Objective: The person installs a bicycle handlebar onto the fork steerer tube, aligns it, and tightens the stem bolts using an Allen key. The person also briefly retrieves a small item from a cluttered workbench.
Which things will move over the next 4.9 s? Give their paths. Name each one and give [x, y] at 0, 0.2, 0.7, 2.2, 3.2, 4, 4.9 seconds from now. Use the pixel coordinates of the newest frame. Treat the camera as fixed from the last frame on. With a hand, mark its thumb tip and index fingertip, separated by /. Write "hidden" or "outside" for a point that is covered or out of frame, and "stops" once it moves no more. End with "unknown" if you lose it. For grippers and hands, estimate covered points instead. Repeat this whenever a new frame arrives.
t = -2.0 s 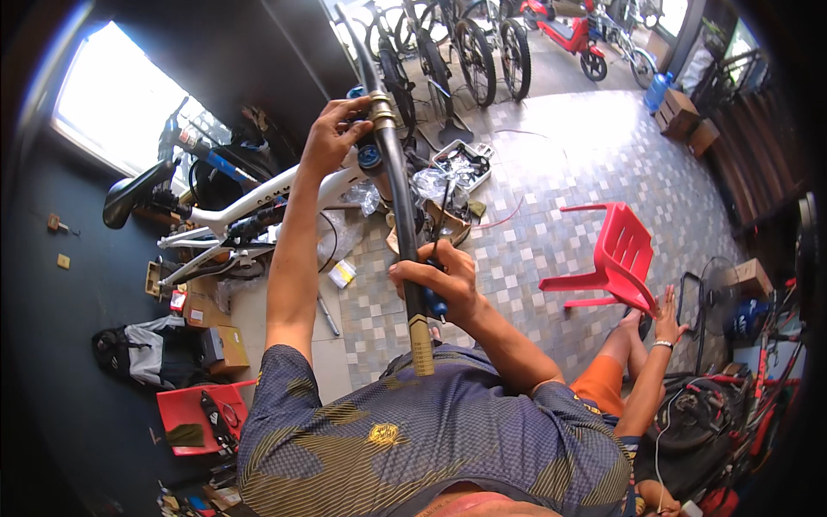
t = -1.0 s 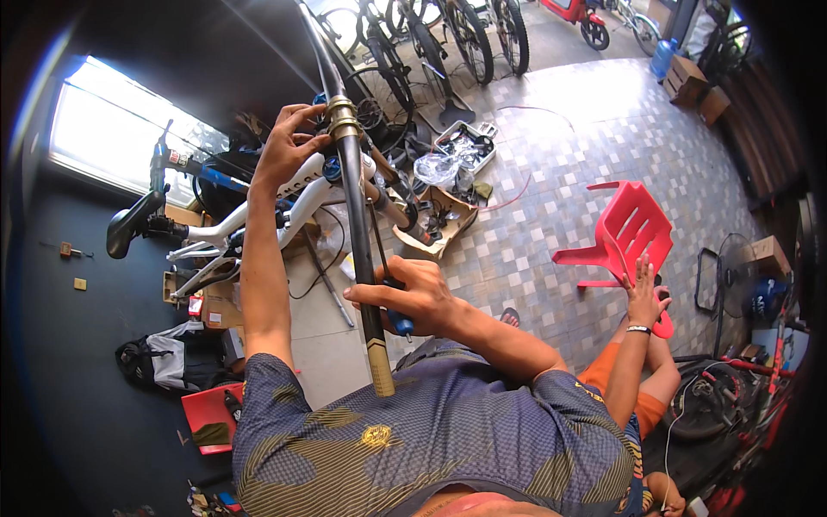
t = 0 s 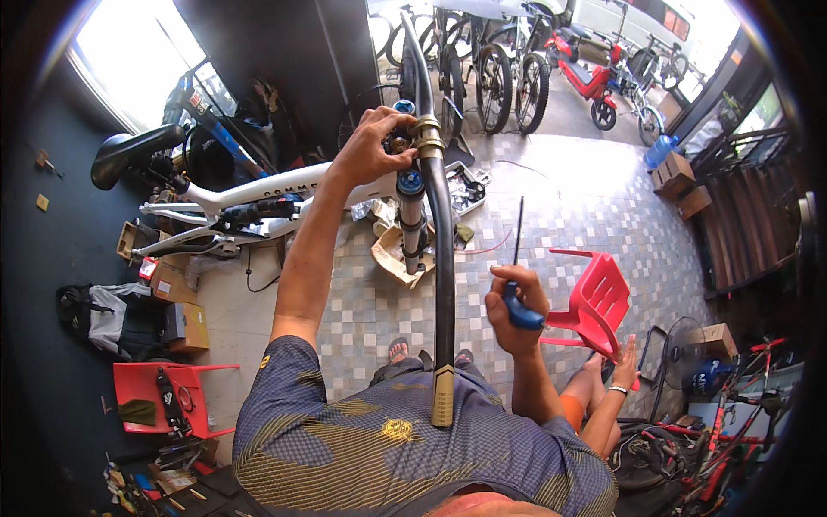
blue T-handle hex key: [519, 300] [529, 290] [488, 265] [482, 257] [545, 222] [517, 174] [518, 160]
left hand: [413, 154]/[412, 123] [413, 151]/[412, 120] [412, 152]/[413, 121] [412, 154]/[412, 118] [473, 155]/[485, 132] [474, 164]/[458, 175] [472, 159]/[458, 172]
right hand: [486, 292]/[493, 268] [493, 274]/[494, 261] [454, 253]/[452, 255] [444, 250]/[452, 259] [556, 191]/[528, 197] [518, 212]/[512, 201] [418, 105]/[416, 98]

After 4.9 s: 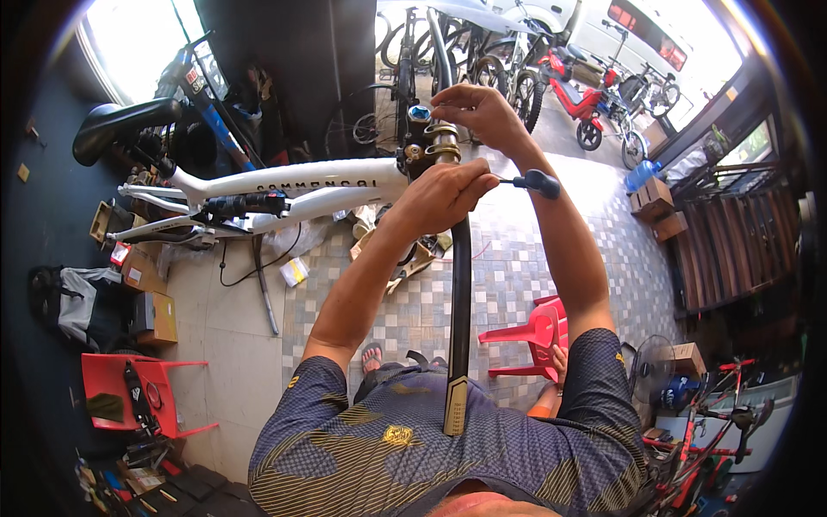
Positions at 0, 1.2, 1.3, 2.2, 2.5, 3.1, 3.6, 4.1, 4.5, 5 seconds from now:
blue T-handle hex key: [536, 184] [533, 180] [533, 179] [533, 181] [536, 185] [536, 181] [548, 170] [536, 217] [507, 238] [499, 258]
left hand: [492, 178]/[474, 188] [490, 176]/[472, 190] [490, 175]/[473, 191] [486, 181]/[472, 188] [490, 184]/[473, 191] [490, 181]/[473, 189] [500, 175]/[485, 186] [488, 192]/[481, 216] [463, 196]/[469, 225] [463, 202]/[468, 230]
right hand: [437, 113]/[434, 106] [423, 126]/[432, 119] [423, 129]/[433, 120] [444, 115]/[428, 102] [437, 136]/[429, 128] [431, 154]/[433, 139] [439, 149]/[441, 135] [433, 146]/[436, 135] [438, 144]/[427, 135] [485, 101]/[466, 97]

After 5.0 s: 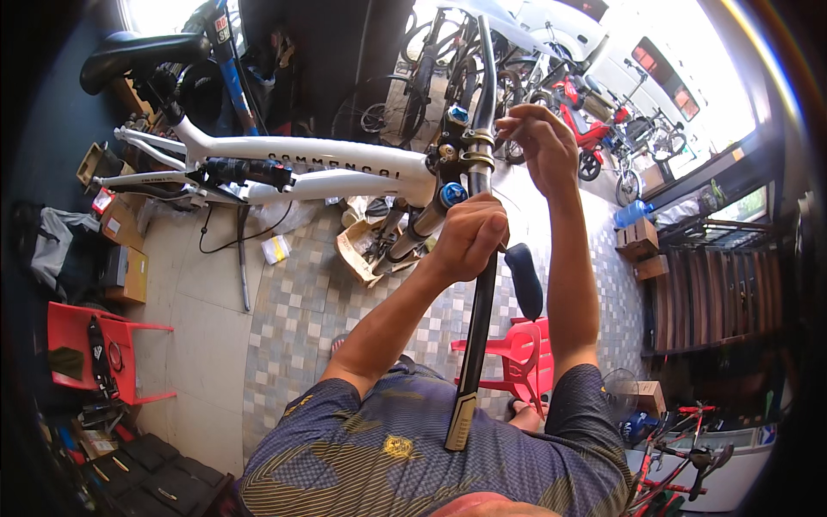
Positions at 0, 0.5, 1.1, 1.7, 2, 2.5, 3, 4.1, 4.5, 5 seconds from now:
blue T-handle hex key: [522, 277] [487, 282] [410, 166] [414, 184] [412, 180] [387, 193] [375, 138] [435, 77] [504, 65] [500, 73]
left hand: [500, 215]/[493, 243] [476, 231]/[479, 233] [437, 133]/[448, 147] [443, 137]/[460, 154] [442, 137]/[455, 158] [457, 175]/[434, 175] [439, 124]/[425, 137] [458, 116]/[453, 114] [493, 106]/[492, 91] [477, 113]/[477, 108]
right hand: [530, 119]/[511, 111] [482, 169]/[489, 157] [478, 172]/[485, 158] [476, 171]/[484, 156] [476, 171]/[482, 160] [485, 183]/[481, 164] [480, 182]/[484, 131] [486, 125]/[486, 104] [490, 81]/[484, 75] [490, 88]/[485, 85]

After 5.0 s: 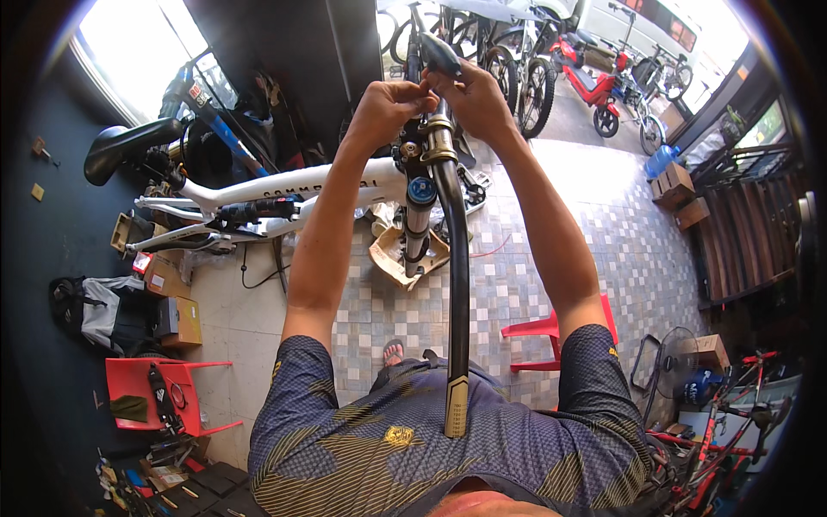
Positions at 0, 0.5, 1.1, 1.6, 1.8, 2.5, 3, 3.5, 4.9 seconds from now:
blue T-handle hex key: [439, 57] [425, 56] [477, 54] [482, 60] [470, 70] [487, 243] [461, 255] [457, 250] [450, 248]
left hand: [431, 103]/[433, 97] [433, 100]/[433, 92] [425, 125]/[422, 119] [422, 124]/[423, 117] [423, 125]/[423, 119] stops
right hand: [431, 76]/[429, 74] [424, 88]/[426, 86] [443, 73]/[444, 71] [453, 77]/[454, 73] [458, 94]/[464, 106] [463, 268]/[452, 269] [434, 282]/[429, 281] [424, 281]/[426, 280] [414, 285]/[415, 278]

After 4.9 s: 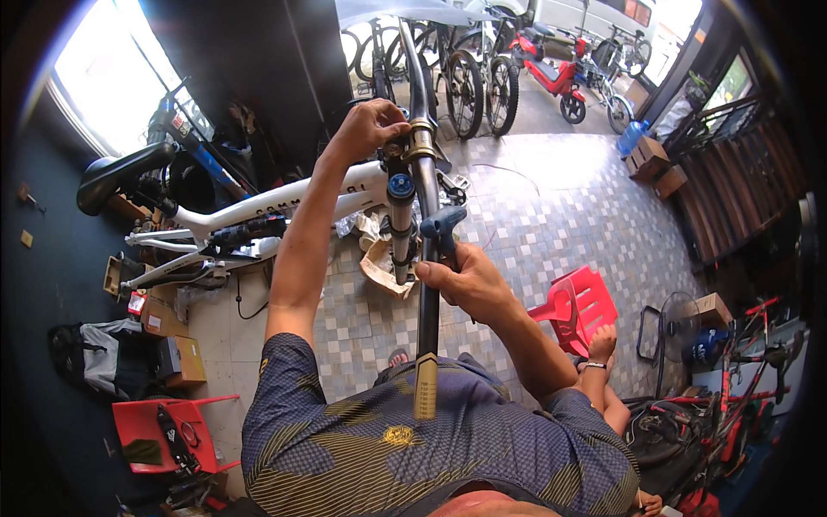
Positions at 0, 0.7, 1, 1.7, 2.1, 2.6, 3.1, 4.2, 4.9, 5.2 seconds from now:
blue T-handle hex key: [443, 230] [442, 231] [439, 235] [519, 284] [469, 382] outside outside hidden hidden hidden
left hand: [405, 128]/[402, 123] [405, 128]/[404, 122] [400, 127]/[403, 122] [344, 152]/[342, 140] [436, 366]/[439, 362] [439, 471]/[439, 469] outside outside outside outside
right hand: [415, 267]/[414, 265] [416, 267]/[419, 270] [416, 260]/[413, 268] [488, 287]/[482, 282] [451, 392]/[460, 388] outside outside outside unknown

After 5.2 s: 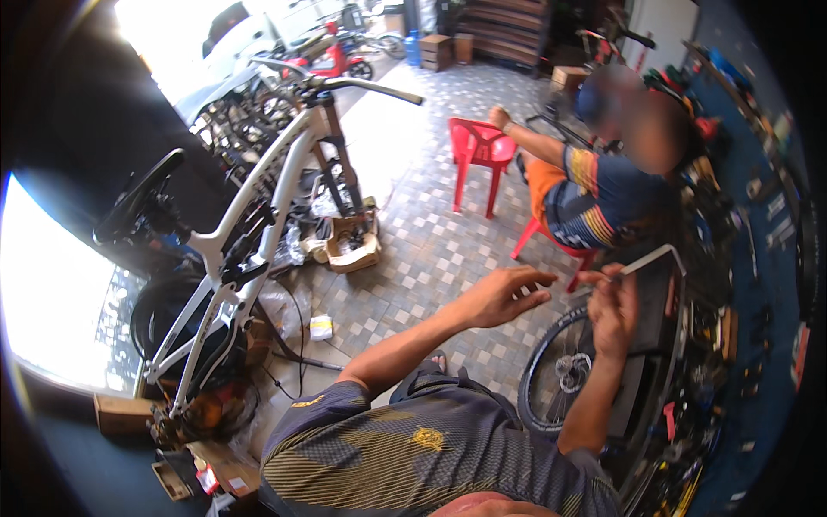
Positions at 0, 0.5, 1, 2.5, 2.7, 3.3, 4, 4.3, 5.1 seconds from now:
long L-shaped Allen key: [642, 261] [421, 74] [329, 10] [282, 55] stops
left hand: [546, 300]/[554, 281] [395, 123]/[400, 123] [329, 43]/[326, 40] [296, 72]/[295, 75] stops
right hand: [607, 288]/[610, 275] [407, 83]/[391, 80] [331, 15]/[319, 15] [282, 52]/[278, 56] [280, 29]/[272, 44] [260, 42]/[256, 48] [270, 38]/[276, 38] [276, 37]/[274, 31] [266, 41]/[264, 37]

